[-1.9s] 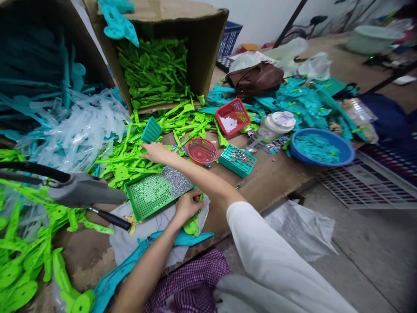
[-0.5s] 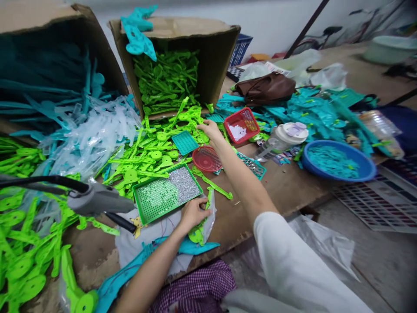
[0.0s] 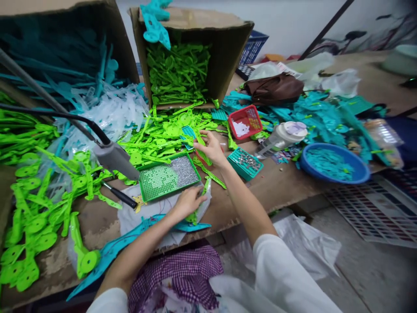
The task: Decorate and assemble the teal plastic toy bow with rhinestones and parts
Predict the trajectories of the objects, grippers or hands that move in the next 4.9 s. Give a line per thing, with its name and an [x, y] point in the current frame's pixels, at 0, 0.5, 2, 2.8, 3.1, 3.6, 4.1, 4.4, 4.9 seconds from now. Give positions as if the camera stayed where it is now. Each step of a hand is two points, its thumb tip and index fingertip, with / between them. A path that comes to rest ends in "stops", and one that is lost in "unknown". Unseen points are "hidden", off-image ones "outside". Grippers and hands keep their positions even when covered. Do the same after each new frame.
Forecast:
green plastic bow limb cover: [201, 150] [180, 203] [203, 201] [201, 201] [201, 203] [201, 201] [200, 205] [201, 204] [198, 209]
left hand: [206, 198]/[205, 189] [145, 239]/[152, 239] [200, 221]/[193, 206] [201, 220]/[194, 208] [199, 211]/[198, 207] [200, 217]/[196, 208] [194, 212]/[193, 209] [194, 213]/[190, 211] [194, 214]/[189, 211]
right hand: [192, 144]/[196, 133] [186, 220]/[181, 203] [214, 181]/[212, 177] [211, 182]/[207, 178] [207, 182]/[207, 179] [206, 185]/[206, 178] [203, 196]/[201, 185] [210, 191]/[206, 182] [197, 205]/[193, 188]

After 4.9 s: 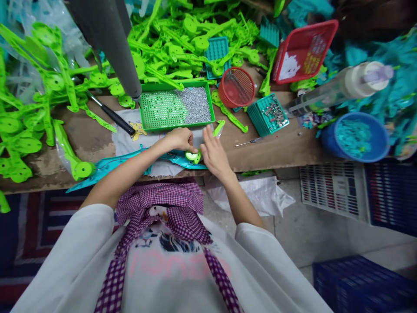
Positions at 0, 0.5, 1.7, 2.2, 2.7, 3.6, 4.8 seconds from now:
green plastic bow limb cover: [201, 150] [202, 150] [207, 145] [201, 150] [212, 138] [211, 139] [207, 144]
gray electric screwdriver: [112, 37] [112, 37] [112, 37] [112, 37] outside [197, 80] [292, 81]
left hand: [195, 154]/[190, 150] [182, 157]/[183, 159] [194, 152]/[194, 151] [194, 152]/[195, 152] [194, 149]/[196, 145] [194, 152]/[193, 152] [194, 152]/[195, 152]
right hand: [202, 145]/[202, 128] [198, 148]/[197, 133] [221, 132]/[217, 122] [163, 66]/[169, 28] [87, 59]/[96, 36] [197, 83]/[175, 96] [300, 86]/[253, 87]

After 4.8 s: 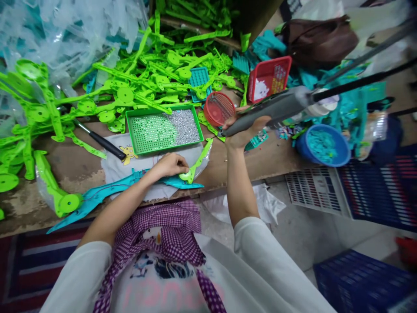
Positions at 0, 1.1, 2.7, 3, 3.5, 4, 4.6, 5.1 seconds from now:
gray electric screwdriver: [267, 111] [247, 112] hidden [261, 148] [248, 150] [203, 107] [186, 116] [275, 141]
right hand: [274, 117]/[235, 113] [251, 112]/[227, 117] unknown

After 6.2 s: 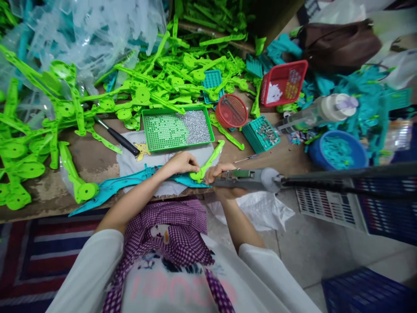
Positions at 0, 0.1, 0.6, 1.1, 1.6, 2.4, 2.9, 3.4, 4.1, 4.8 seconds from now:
green plastic bow limb cover: [208, 163] [210, 164] [210, 172] stops
gray electric screwdriver: [248, 179] [248, 170] [242, 105] [231, 98] [129, 56] stops
teal plastic toy bow body: [147, 175] [147, 175] [143, 175] [143, 178] [154, 179] [152, 179] [152, 177] stops
left hand: [198, 170]/[197, 169] [198, 170]/[198, 169] [184, 175]/[198, 170] [183, 173]/[194, 162] [169, 161]/[176, 158] [166, 167]/[174, 160] [154, 178]/[153, 177] [148, 179]/[149, 179] stops
right hand: [243, 195]/[215, 175] [243, 185]/[215, 167] [232, 121]/[222, 121] [218, 126]/[215, 121] [177, 167]/[177, 162] [177, 173]/[172, 172] [176, 171]/[173, 172] [177, 172]/[174, 171] [176, 164]/[170, 160] [156, 170]/[154, 171]

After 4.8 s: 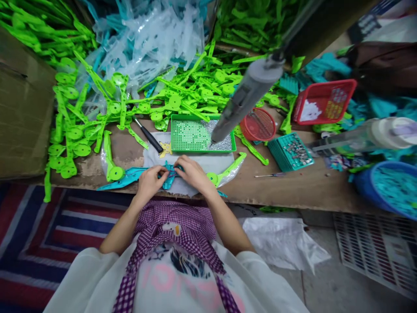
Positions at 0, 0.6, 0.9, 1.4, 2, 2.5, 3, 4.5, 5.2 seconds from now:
left hand: [168, 173]/[168, 173] [168, 173]/[168, 173] [169, 173]/[169, 173] [167, 171]/[173, 162] [171, 166]/[173, 166] [174, 168]/[176, 169] [172, 171]/[175, 171] [172, 175]/[177, 174] [171, 169]/[173, 169]
right hand: [176, 168]/[173, 168] [177, 168]/[175, 168] [182, 176]/[180, 175] [176, 169]/[170, 169] [170, 185]/[168, 183] [160, 191]/[160, 185] [162, 195]/[161, 189] [182, 175]/[175, 177] [191, 163]/[188, 159]

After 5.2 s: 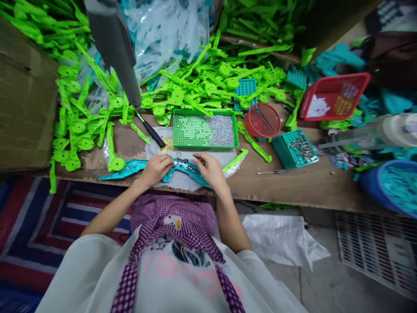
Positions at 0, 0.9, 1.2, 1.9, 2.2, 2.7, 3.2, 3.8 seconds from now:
left hand: [172, 163]/[173, 163] [173, 170]/[178, 167] [174, 176]/[180, 167] stops
right hand: [192, 157]/[188, 153] [185, 159]/[179, 158] [184, 159]/[182, 161] [176, 158]/[175, 160] stops

